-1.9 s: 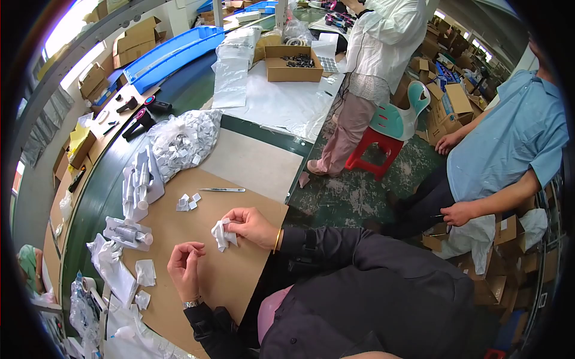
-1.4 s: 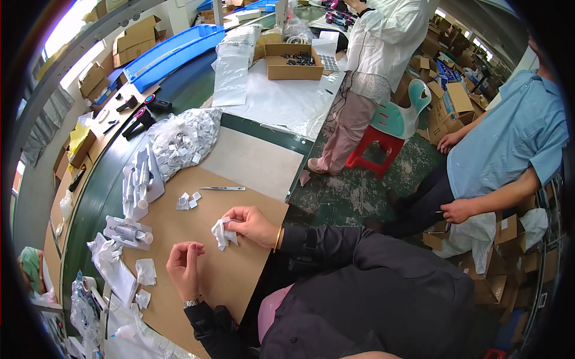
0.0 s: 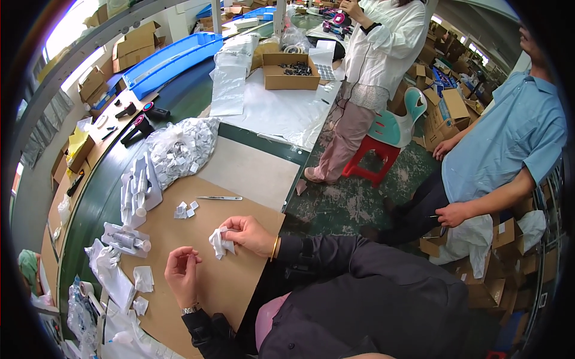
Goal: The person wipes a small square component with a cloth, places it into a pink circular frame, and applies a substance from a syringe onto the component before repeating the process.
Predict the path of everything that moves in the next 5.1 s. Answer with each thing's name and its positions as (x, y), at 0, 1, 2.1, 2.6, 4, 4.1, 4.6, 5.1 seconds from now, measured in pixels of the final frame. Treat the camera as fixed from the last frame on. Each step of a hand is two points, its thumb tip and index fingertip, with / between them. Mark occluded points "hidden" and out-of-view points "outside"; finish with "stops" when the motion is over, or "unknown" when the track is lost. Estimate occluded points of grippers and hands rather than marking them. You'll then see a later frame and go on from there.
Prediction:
crumpled white wiping cloth: (221, 242) (220, 242) hidden (220, 242) (233, 210) (239, 205) (230, 211) (237, 212)
left hand: (192, 254)/(190, 249) (185, 252)/(193, 255) (192, 254)/(193, 249) (190, 253)/(192, 249) (226, 208)/(232, 198) (232, 205)/(236, 196) (223, 211)/(230, 204) (230, 209)/(234, 196)

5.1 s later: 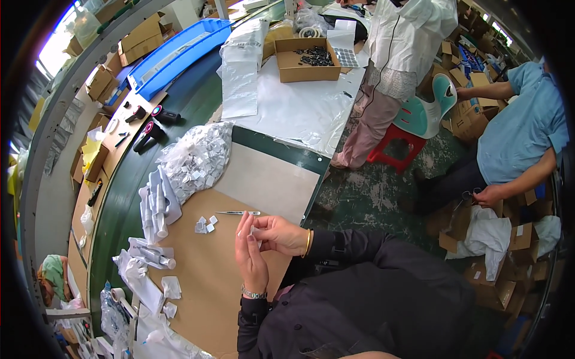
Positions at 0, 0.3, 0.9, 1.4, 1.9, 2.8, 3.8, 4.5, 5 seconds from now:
crumpled white wiping cloth: (254, 233) (256, 233) (256, 240) (252, 238) (252, 248) (256, 254) (256, 262) (254, 253) (259, 267)
left hand: (247, 235)/(250, 218) (252, 237)/(250, 216) (246, 237)/(251, 228) (244, 243)/(241, 237) (248, 250)/(248, 239) (245, 254)/(245, 243) (246, 257)/(246, 236) (244, 258)/(244, 237) (247, 257)/(257, 253)
right hand: (250, 231)/(245, 234) (254, 227)/(248, 230) (251, 236)/(245, 237) (253, 229)/(247, 226) (249, 243)/(243, 242) (253, 247)/(244, 246) (251, 255)/(241, 251) (251, 251)/(242, 248) (249, 258)/(241, 257)

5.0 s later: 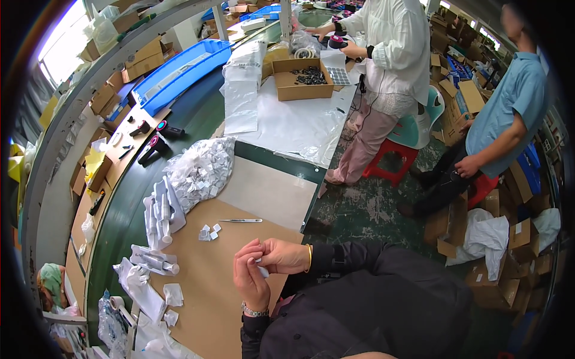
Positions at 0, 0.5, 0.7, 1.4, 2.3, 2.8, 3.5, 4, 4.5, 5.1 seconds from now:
crumpled white wiping cloth: (261, 267) (259, 271) (259, 270) (260, 270) (262, 269) (262, 269) (261, 267) (261, 266) (262, 264) (258, 253)

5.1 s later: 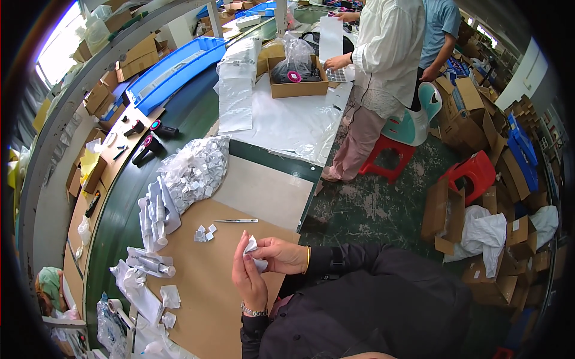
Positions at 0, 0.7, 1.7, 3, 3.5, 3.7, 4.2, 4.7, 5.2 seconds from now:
crumpled white wiping cloth: (254, 254) (249, 250) (253, 257) (252, 256) (253, 255) (253, 254) (305, 133) (340, 102) (255, 184)
right hand: (252, 251)/(242, 251) (251, 249)/(242, 248) (251, 257)/(243, 256) (251, 258)/(242, 256) (251, 257)/(242, 256) (251, 257)/(242, 255) (316, 128)/(312, 126) (348, 99)/(344, 98) (259, 185)/(251, 181)

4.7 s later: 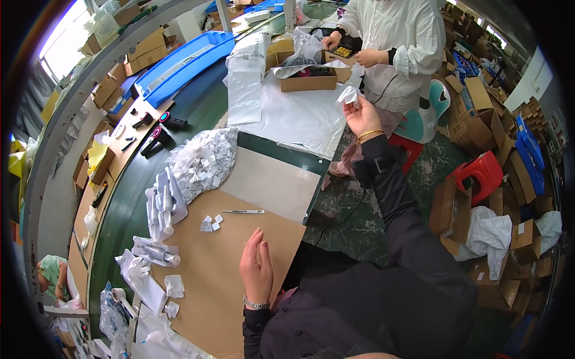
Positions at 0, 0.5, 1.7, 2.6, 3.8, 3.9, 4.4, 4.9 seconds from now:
crumpled white wiping cloth: (348, 96) (262, 175) (217, 272) (213, 345) stops
right hand: (356, 93)/(352, 92) (266, 176)/(258, 172) (267, 239)/(257, 234) (272, 204)/(269, 196) (220, 169)/(196, 152) (221, 168)/(199, 152) (211, 156)/(198, 151) (200, 147)/(194, 146)

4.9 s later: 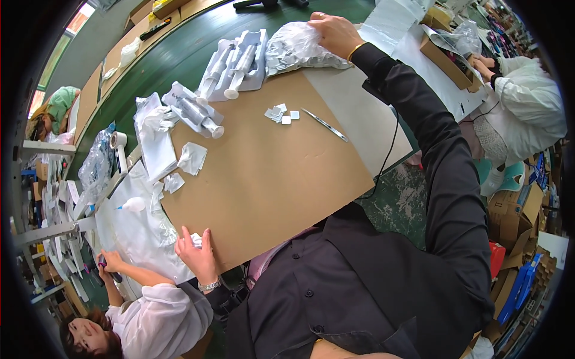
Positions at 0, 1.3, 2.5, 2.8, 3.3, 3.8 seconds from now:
clear plastic bag of small square components: (303, 48) (316, 29) stops
white plastic tray with syringe: (247, 63) (247, 63) (241, 79) (237, 94) (208, 125) (208, 125)
right hand: (317, 33)/(310, 27) (335, 14)/(328, 12) (258, 91)/(259, 83) (267, 100)/(267, 92) (227, 84)/(223, 77) (232, 86)/(231, 84)

